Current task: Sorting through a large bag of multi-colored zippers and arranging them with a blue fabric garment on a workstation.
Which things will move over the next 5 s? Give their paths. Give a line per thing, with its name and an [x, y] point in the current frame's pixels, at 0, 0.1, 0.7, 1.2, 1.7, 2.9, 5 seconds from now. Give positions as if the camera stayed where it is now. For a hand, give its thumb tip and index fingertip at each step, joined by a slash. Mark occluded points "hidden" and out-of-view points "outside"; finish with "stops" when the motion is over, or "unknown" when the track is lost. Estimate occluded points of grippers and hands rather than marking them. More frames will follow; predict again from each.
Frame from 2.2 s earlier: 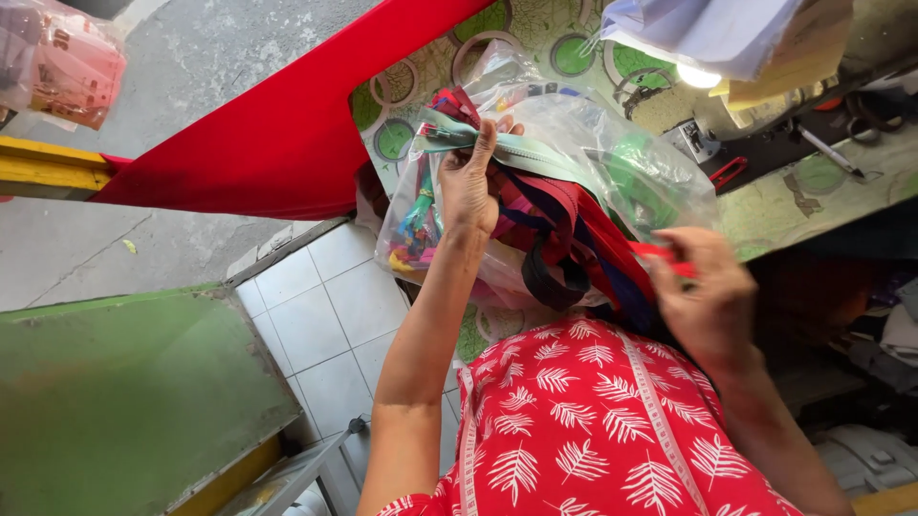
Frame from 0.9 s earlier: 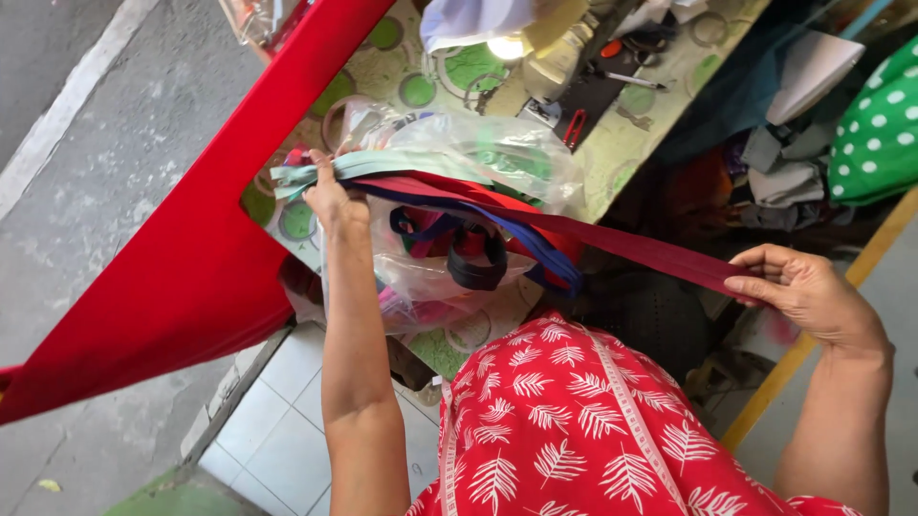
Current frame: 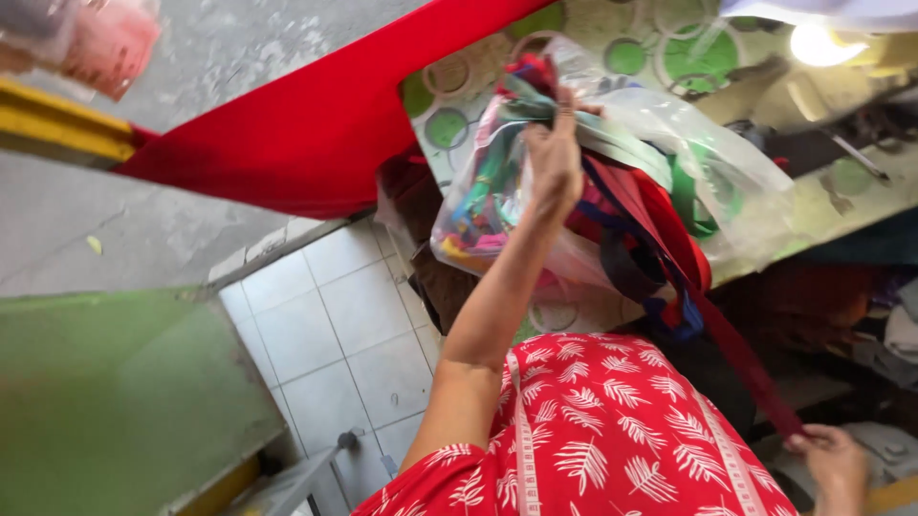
bundle of multicolored zippers: [617, 179] [615, 175] [609, 189] [604, 199] [643, 206] [657, 209] [655, 246]
maroon zipper: [703, 315] [692, 300] [677, 291] [670, 286] [656, 277] [653, 252] outside
left hand: [564, 86]/[586, 107] [570, 88]/[591, 110] [567, 126]/[580, 116] [555, 137]/[576, 130] [631, 199]/[653, 208] [645, 218]/[672, 211] [644, 236]/[616, 258]
right hand: [790, 433]/[801, 423] [766, 434]/[776, 428] [733, 424]/[749, 423] [722, 423]/[729, 410] [742, 287]/[752, 265] [653, 246]/[645, 248] unknown

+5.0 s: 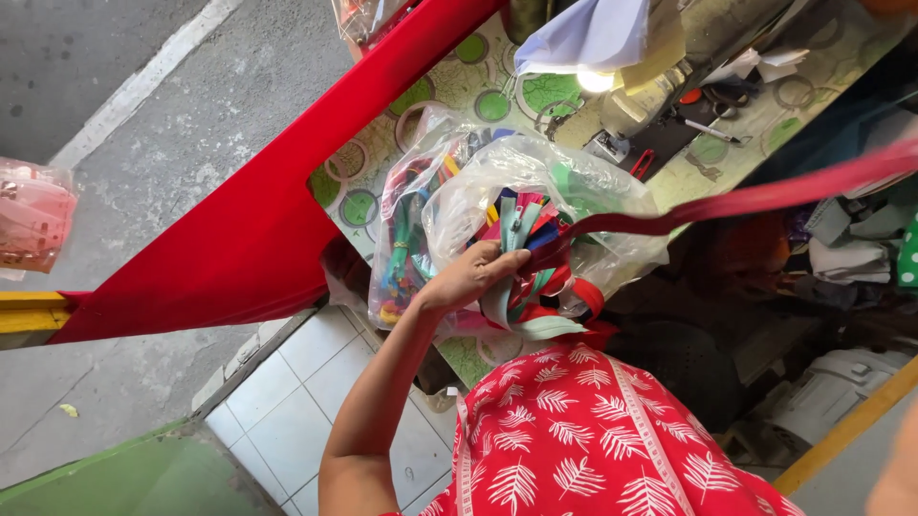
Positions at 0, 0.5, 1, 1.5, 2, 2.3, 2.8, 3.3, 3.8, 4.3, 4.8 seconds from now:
bundle of multicolored zippers: [528, 265] [518, 267] [459, 280] [483, 266] [491, 262] stops
maroon zipper: [732, 205] [571, 277] [590, 239] [608, 200] [579, 278] [697, 269] [646, 232] [638, 250] [600, 226] [596, 226] [567, 176]
left hand: [527, 257]/[513, 282] [500, 251]/[499, 274] [395, 233]/[416, 246] [438, 220]/[396, 207] [479, 282]/[492, 251] [459, 321]/[476, 335] [465, 337]/[472, 348] [483, 359]/[492, 353] [586, 327]/[598, 310] [654, 315]/[651, 307] [469, 248]/[466, 238]

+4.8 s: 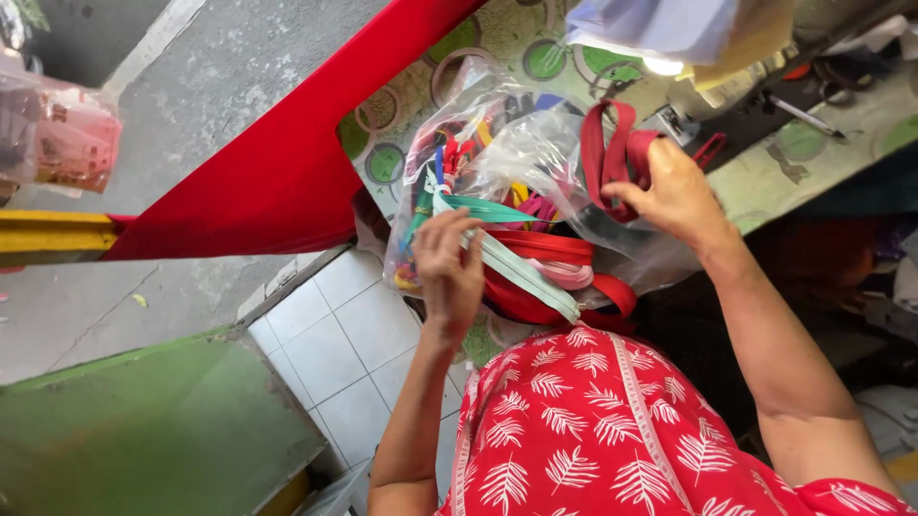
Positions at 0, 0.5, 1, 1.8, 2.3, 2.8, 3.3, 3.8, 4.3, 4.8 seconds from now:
bundle of multicolored zippers: [509, 255] [503, 252] [502, 245] [509, 247] [521, 238] [563, 261] [572, 264] [563, 268] [575, 268] [545, 251]
maroon zipper: [614, 158] [622, 133] [636, 120] stops
translucent white plastic bag: [574, 186] [574, 186] [574, 186] [574, 186] [590, 183] [559, 205] [564, 220] [543, 239] [558, 238] [524, 234]
left hand: [483, 234]/[481, 225] [456, 237]/[435, 218] [453, 231]/[434, 223] [468, 237]/[443, 230] [489, 248]/[458, 233] [548, 234]/[540, 206] [528, 243]/[528, 228] [474, 264]/[430, 267] [472, 301]/[450, 290] [463, 348]/[449, 346]
right hand: [611, 190]/[641, 162] [636, 130]/[641, 122] [605, 173]/[598, 146] [559, 257]/[549, 206] [660, 204]/[676, 165] [671, 220]/[673, 223] [667, 283]/[703, 244] [578, 341]/[600, 306] [582, 309]/[593, 303] [569, 255]/[547, 220]

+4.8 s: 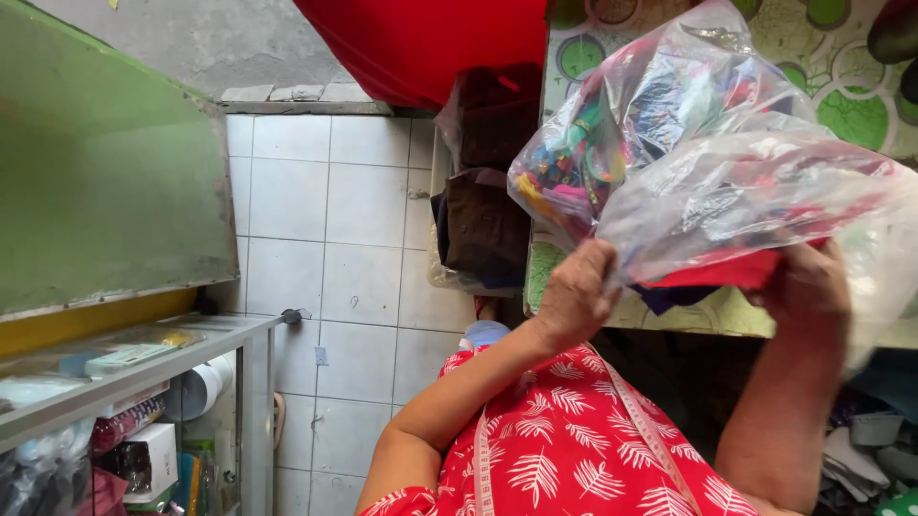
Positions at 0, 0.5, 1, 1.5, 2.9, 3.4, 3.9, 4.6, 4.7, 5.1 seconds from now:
bundle of multicolored zippers: [732, 244] [733, 188] [786, 264] [734, 264] hidden hidden hidden hidden hidden hidden
translucent white plastic bag: [767, 215] [784, 235] [767, 272] [742, 267] [575, 221] [629, 241] [578, 254] hidden hidden hidden
large clear bag of zippers: [645, 122] [645, 122] [645, 122] [645, 122] [615, 201] [625, 226] [605, 237] [427, 236] [372, 233] [332, 228]
clear plastic storage bin lid: [473, 208] [473, 208] [473, 208] [473, 208] [473, 208] [473, 208] [473, 208] [473, 208] [473, 208] [473, 184]
left hand: [615, 277]/[611, 266] [707, 347]/[703, 329] [643, 276]/[641, 255] [627, 352]/[660, 257] [605, 289]/[656, 230] [611, 260]/[602, 234] [608, 322]/[622, 255] [382, 222]/[383, 193] [349, 221]/[347, 204] [318, 227]/[310, 224]
right hand: [746, 261]/[760, 218] [721, 150]/[703, 141] [837, 328]/[844, 306] [810, 331]/[823, 312] [632, 259]/[621, 252] [728, 259]/[810, 244] [683, 234]/[688, 232] [429, 146]/[436, 137] [415, 150]/[418, 139] [420, 218]/[421, 220]

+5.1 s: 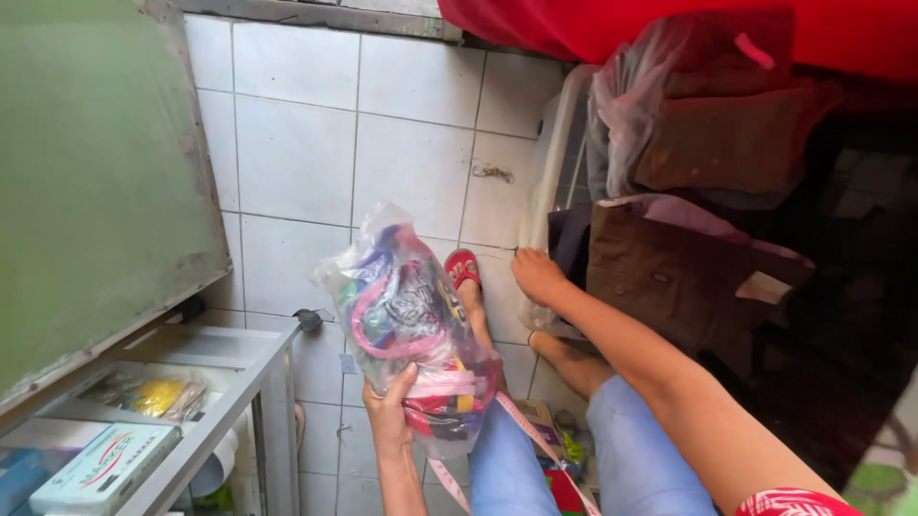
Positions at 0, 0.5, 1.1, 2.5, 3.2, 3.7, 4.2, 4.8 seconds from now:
large clear bag of zippers: [416, 330] [460, 318] [485, 318] [533, 226] hidden hidden hidden hidden
clear plastic storage bin lid: [595, 208] [585, 199] [588, 195] [585, 168] [591, 181] [598, 187] [607, 200] [607, 200]
folded brown garment: [686, 280] [686, 280] [686, 280] [686, 280] [686, 280] [686, 280] [692, 263] [745, 264]
navy blue garment: [571, 247] [571, 247] [571, 247] [571, 247] [571, 247] [571, 247] [572, 248] [644, 272]
left hand: [415, 367]/[394, 348] [457, 356]/[438, 340] [486, 329]/[479, 311] [578, 242]/[581, 238] [542, 225]/[546, 240] [540, 262]/[536, 256] [595, 302]/[576, 288] [635, 267]/[621, 274]
right hand: [521, 267]/[520, 268] [520, 294]/[528, 294] [538, 310]/[542, 316] [529, 308]/[534, 311] [537, 314]/[539, 314] [564, 315]/[561, 282] [682, 327]/[664, 327] [733, 301]/[714, 303]

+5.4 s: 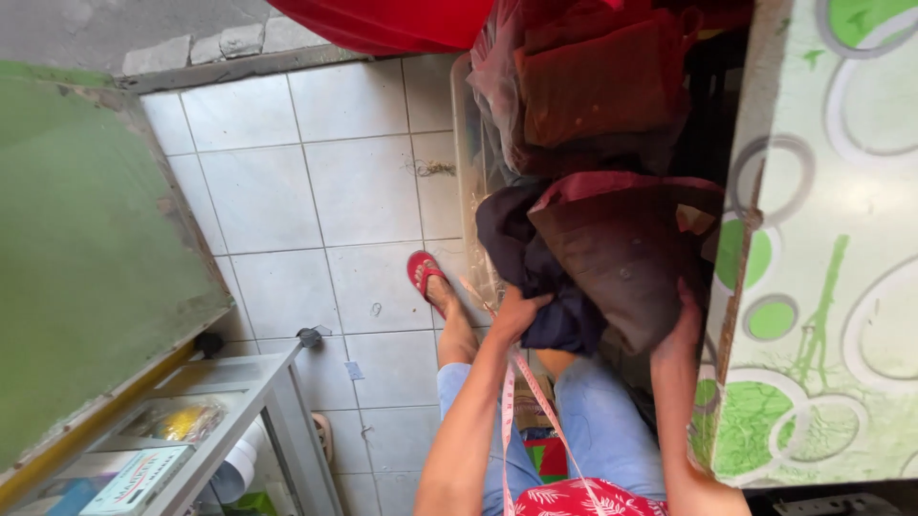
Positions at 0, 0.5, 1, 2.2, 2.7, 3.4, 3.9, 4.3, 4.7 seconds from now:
folded brown garment: [628, 258] [576, 246] [658, 346] stops
navy blue garment: [538, 265] [482, 357] [498, 381] outside outside outside outside outside outside
left hand: [554, 293]/[540, 271] [455, 386]/[439, 347] [446, 489]/[443, 410] outside outside outside outside outside outside
right hand: [675, 261]/[667, 264] [593, 285]/[579, 282] [580, 392]/[574, 367] outside outside outside outside outside outside

